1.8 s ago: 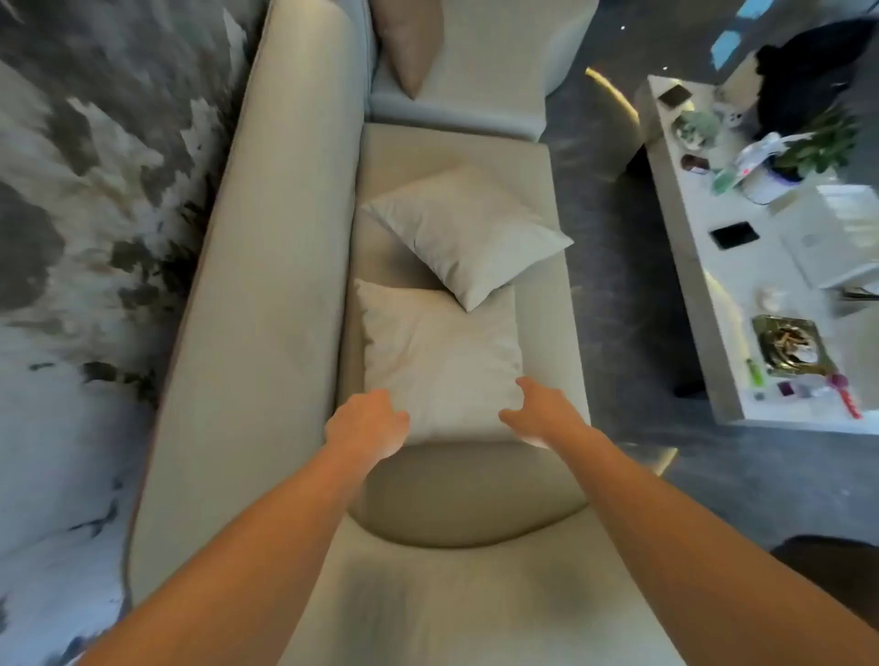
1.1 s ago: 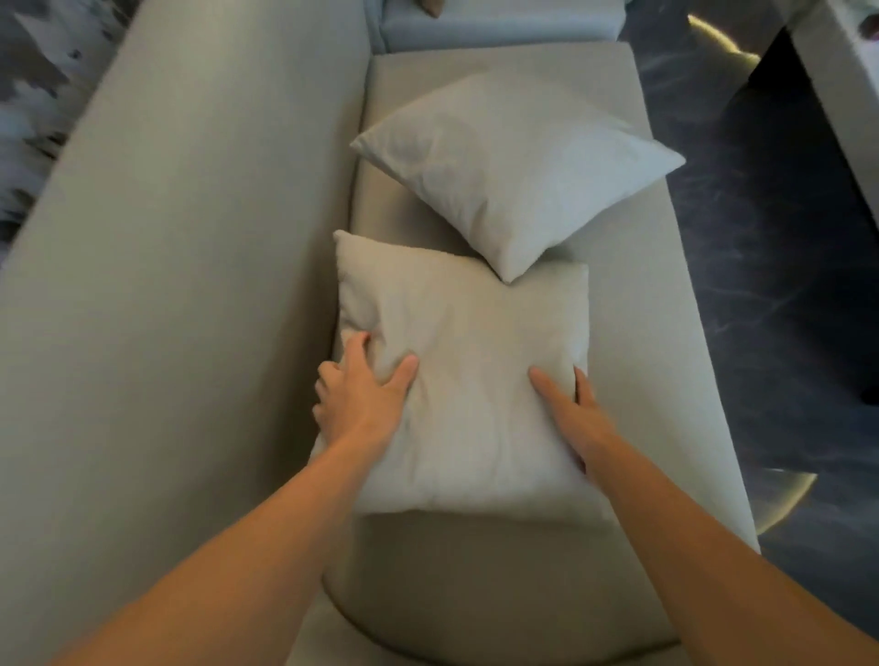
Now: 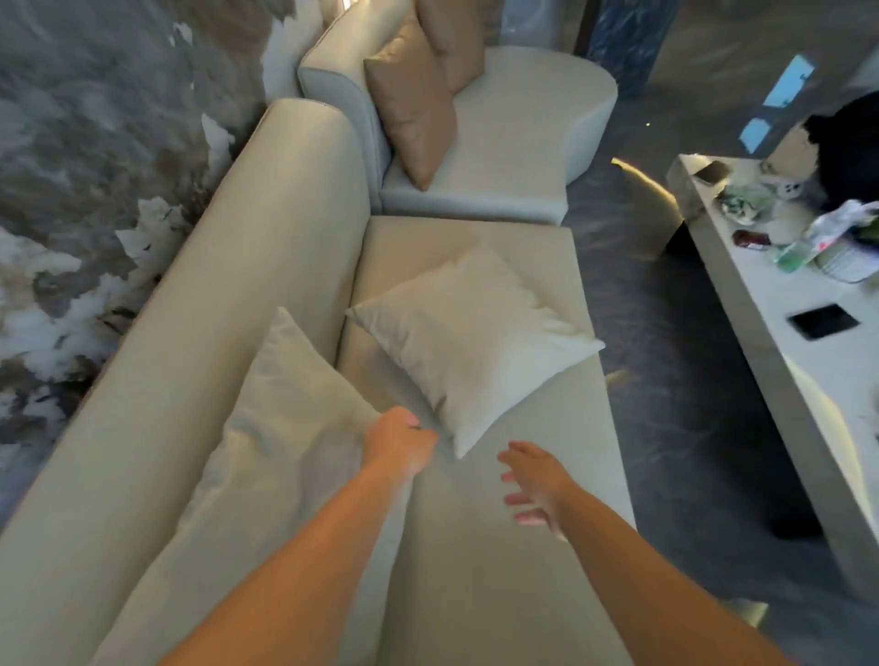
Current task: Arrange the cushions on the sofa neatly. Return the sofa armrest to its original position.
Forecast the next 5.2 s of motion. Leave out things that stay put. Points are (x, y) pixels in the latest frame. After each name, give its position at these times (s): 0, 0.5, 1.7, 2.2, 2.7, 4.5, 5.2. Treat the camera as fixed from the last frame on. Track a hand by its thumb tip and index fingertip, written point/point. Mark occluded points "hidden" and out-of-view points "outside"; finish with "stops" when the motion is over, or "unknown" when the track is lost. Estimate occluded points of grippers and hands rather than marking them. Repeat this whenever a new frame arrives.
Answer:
light beige square cushion: (474, 341) (474, 341) (387, 242) (379, 241) (349, 245) stops
beige sofa section with curved armrest: (439, 536) (439, 536) (439, 536) (439, 536) (439, 536) hidden (391, 500)
left hand: (429, 436)/(416, 433) (437, 333)/(403, 330) (369, 237)/(359, 220) (339, 297)/(349, 272) (190, 465)/(173, 452) unknown
right hand: (502, 454)/(506, 445) (553, 356)/(585, 348) (380, 280)/(380, 261) unknown

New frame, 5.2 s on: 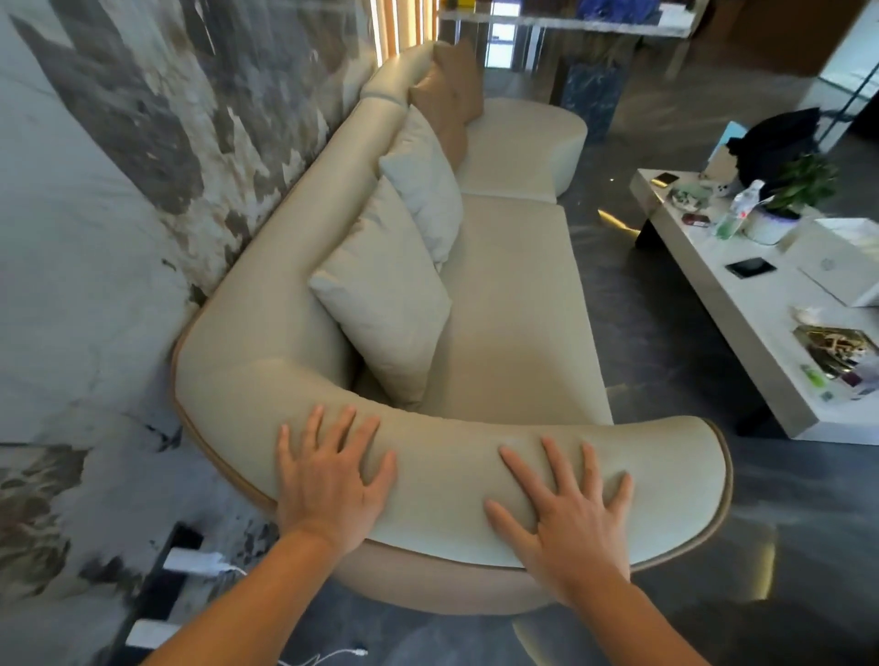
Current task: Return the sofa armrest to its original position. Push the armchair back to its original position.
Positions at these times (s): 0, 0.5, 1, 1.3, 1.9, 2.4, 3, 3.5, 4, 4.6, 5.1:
beige sofa section with curved armrest: (453, 364) (456, 369) (451, 358) (511, 432) stops
left hand: (391, 454)/(376, 419) (400, 454)/(378, 417) (408, 461)/(388, 421) (439, 547)/(413, 473) unknown
right hand: (497, 500)/(509, 439) (526, 479)/(536, 432) (588, 454)/(602, 433) (625, 646)/(625, 551) unknown

